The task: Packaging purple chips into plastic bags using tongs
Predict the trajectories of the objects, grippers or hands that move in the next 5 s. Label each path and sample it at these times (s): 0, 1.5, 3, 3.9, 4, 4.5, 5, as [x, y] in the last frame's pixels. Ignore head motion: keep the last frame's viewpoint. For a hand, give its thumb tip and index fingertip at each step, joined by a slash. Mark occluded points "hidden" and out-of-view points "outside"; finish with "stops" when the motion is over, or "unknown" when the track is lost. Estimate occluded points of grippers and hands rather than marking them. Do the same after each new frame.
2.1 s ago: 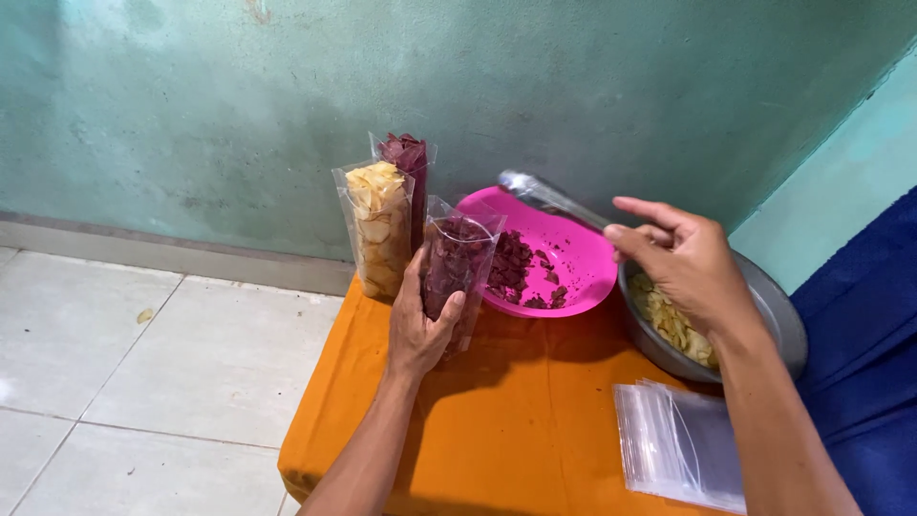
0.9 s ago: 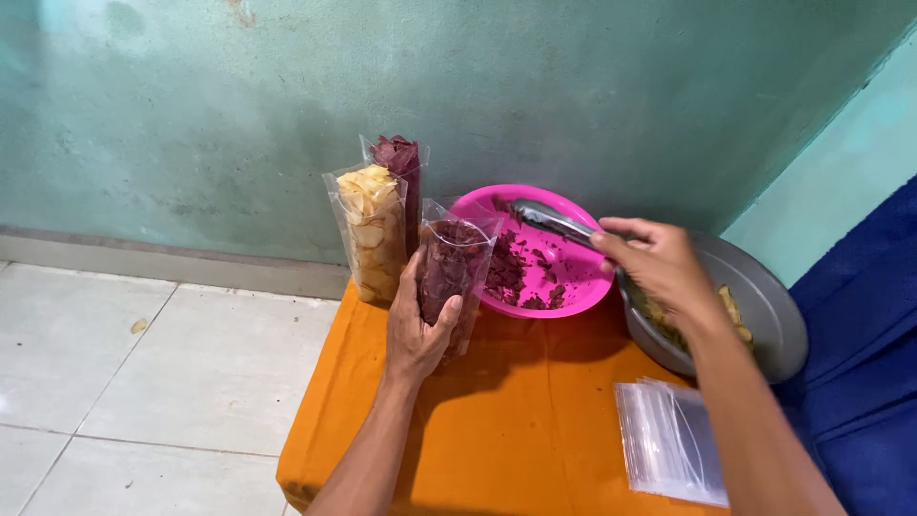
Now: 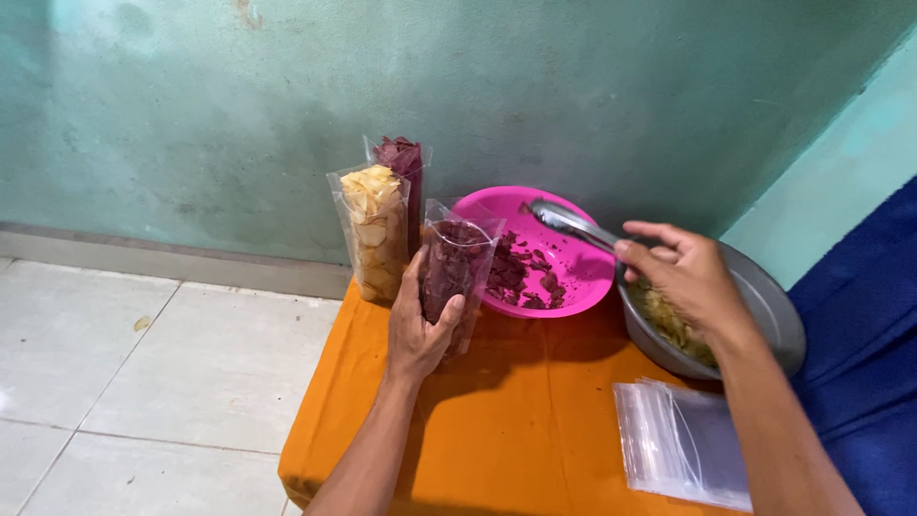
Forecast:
clear plastic bag of purple chips: [457, 278] [522, 343] [547, 363] [537, 340] [535, 337] [486, 318] [492, 327]
metal tongs: [587, 232] [564, 276] stops
left hand: [457, 296]/[424, 249] [553, 389]/[504, 327] [539, 458]/[503, 345] [590, 356]/[543, 277] [591, 361]/[532, 273] [538, 347]/[475, 295] [534, 381]/[475, 331]
right hand: [620, 248]/[620, 227] [552, 388]/[551, 367] [505, 390]/[553, 322] [560, 397]/[566, 355] [559, 398]/[558, 356] [556, 400]/[543, 376] [556, 401]/[546, 370]

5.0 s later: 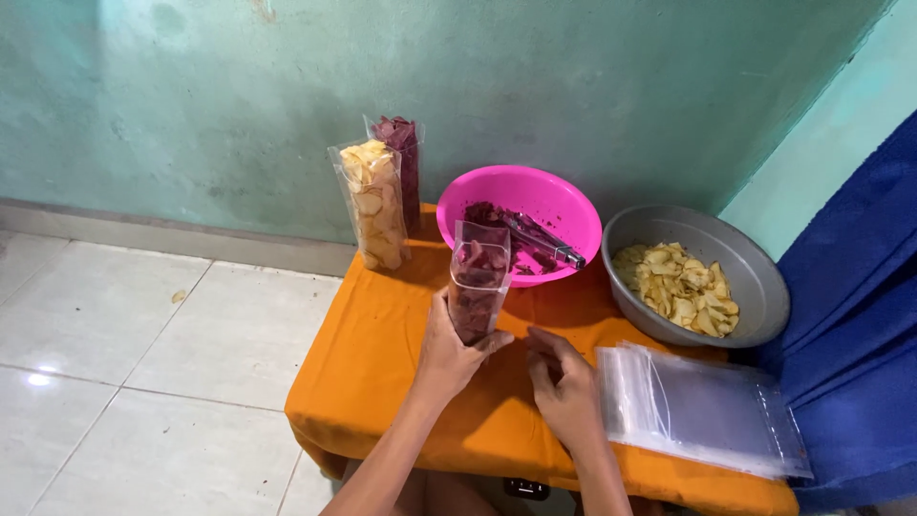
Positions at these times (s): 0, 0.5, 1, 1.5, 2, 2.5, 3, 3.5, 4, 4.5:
clear plastic bag of purple chips: [477, 287] [538, 294] [531, 293] [518, 299] [497, 282] [475, 270] [438, 249] [442, 248] [433, 246] [441, 241]
metal tongs: [545, 241] [545, 241] [545, 241] [545, 241] [545, 241] [545, 241] [540, 235] [580, 236] [575, 204] [547, 227]
left hand: [511, 333]/[464, 293] [453, 340]/[434, 301] [455, 342]/[447, 312] [538, 311]/[516, 235] [510, 290]/[473, 212] [513, 283]/[449, 191] [471, 280]/[412, 204] [472, 287]/[421, 214] [463, 278]/[411, 233] [464, 277]/[415, 218]
right hand: [535, 356]/[528, 330] [496, 312]/[552, 276] [483, 323]/[537, 290] [484, 351]/[519, 318] [469, 351]/[523, 283] [468, 357]/[506, 290] [552, 240]/[551, 219] [595, 249]/[601, 230] [579, 226]/[583, 208] [556, 249]/[561, 239]

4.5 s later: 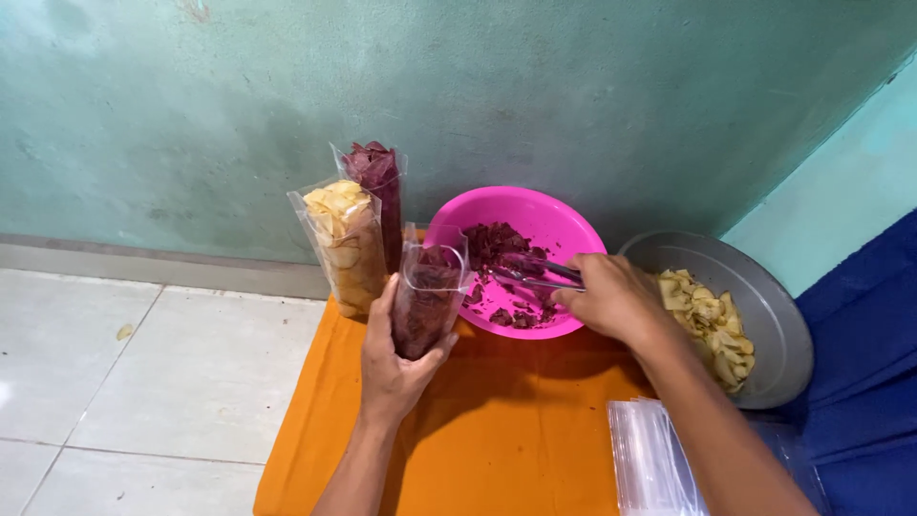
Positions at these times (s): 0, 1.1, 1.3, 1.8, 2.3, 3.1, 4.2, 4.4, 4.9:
metal tongs: [547, 274] [521, 266] [556, 256] [543, 277] [553, 261] [523, 282] [524, 262] [532, 257] [555, 219]
right hand: [559, 299]/[562, 282] [585, 280]/[568, 255] [597, 273]/[593, 253] [546, 297]/[556, 274] [566, 270]/[576, 264] [549, 295]/[541, 273] [580, 262]/[558, 240] [579, 244]/[562, 243] [612, 221]/[605, 195]

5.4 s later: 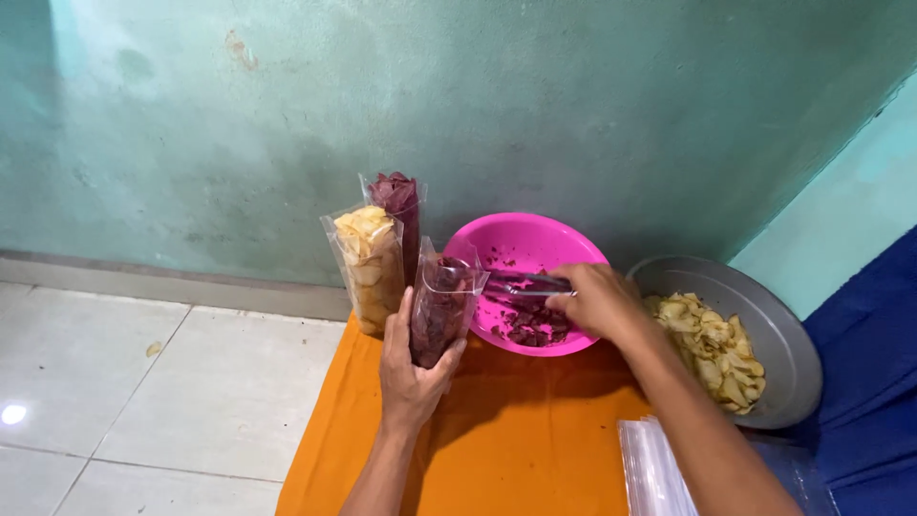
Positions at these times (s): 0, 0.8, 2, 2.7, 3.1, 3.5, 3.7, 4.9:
metal tongs: [530, 285] [529, 293] [547, 267] [535, 287] [537, 286] [536, 294] [553, 294] [554, 270]
right hand: [553, 304]/[546, 284] [557, 310]/[548, 289] [595, 292]/[580, 261] [552, 307]/[551, 277] [558, 298]/[551, 278] [567, 308]/[559, 288] [585, 306]/[577, 289] [580, 303]/[584, 271]

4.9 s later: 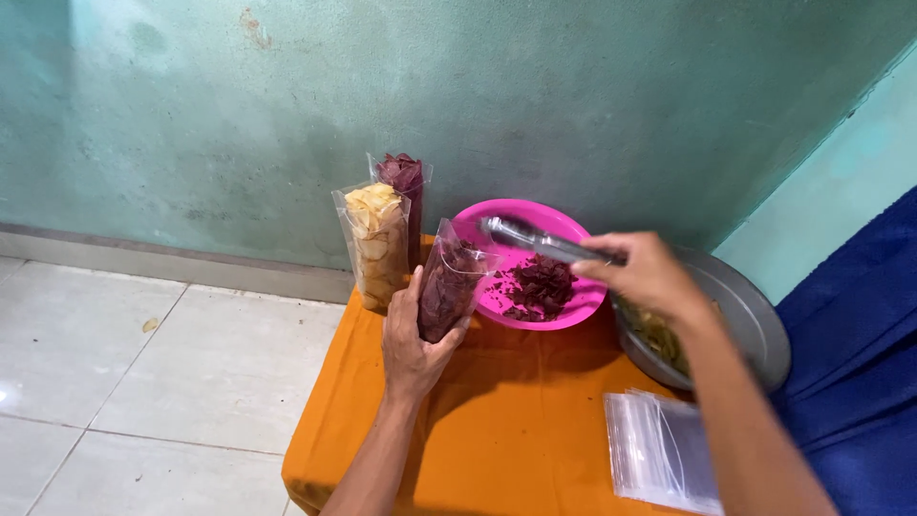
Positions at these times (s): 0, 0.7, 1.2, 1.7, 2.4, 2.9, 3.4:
clear plastic bag of purple chips: [450, 284] [501, 324] [553, 359] [539, 358] [521, 340] [522, 346] [512, 333]
metal tongs: [552, 245] [550, 312] stops
left hand: [468, 324]/[419, 266] [504, 370]/[464, 322] [582, 375]/[560, 296] [572, 368]/[549, 301] [533, 397]/[500, 327] [481, 370]/[483, 363] [479, 363]/[472, 346]
right hand: [574, 279]/[578, 251] [462, 364]/[497, 294] [516, 393]/[545, 340] [532, 409]/[562, 351] [548, 397]/[542, 366] [544, 391]/[538, 390] [533, 375]/[527, 378]

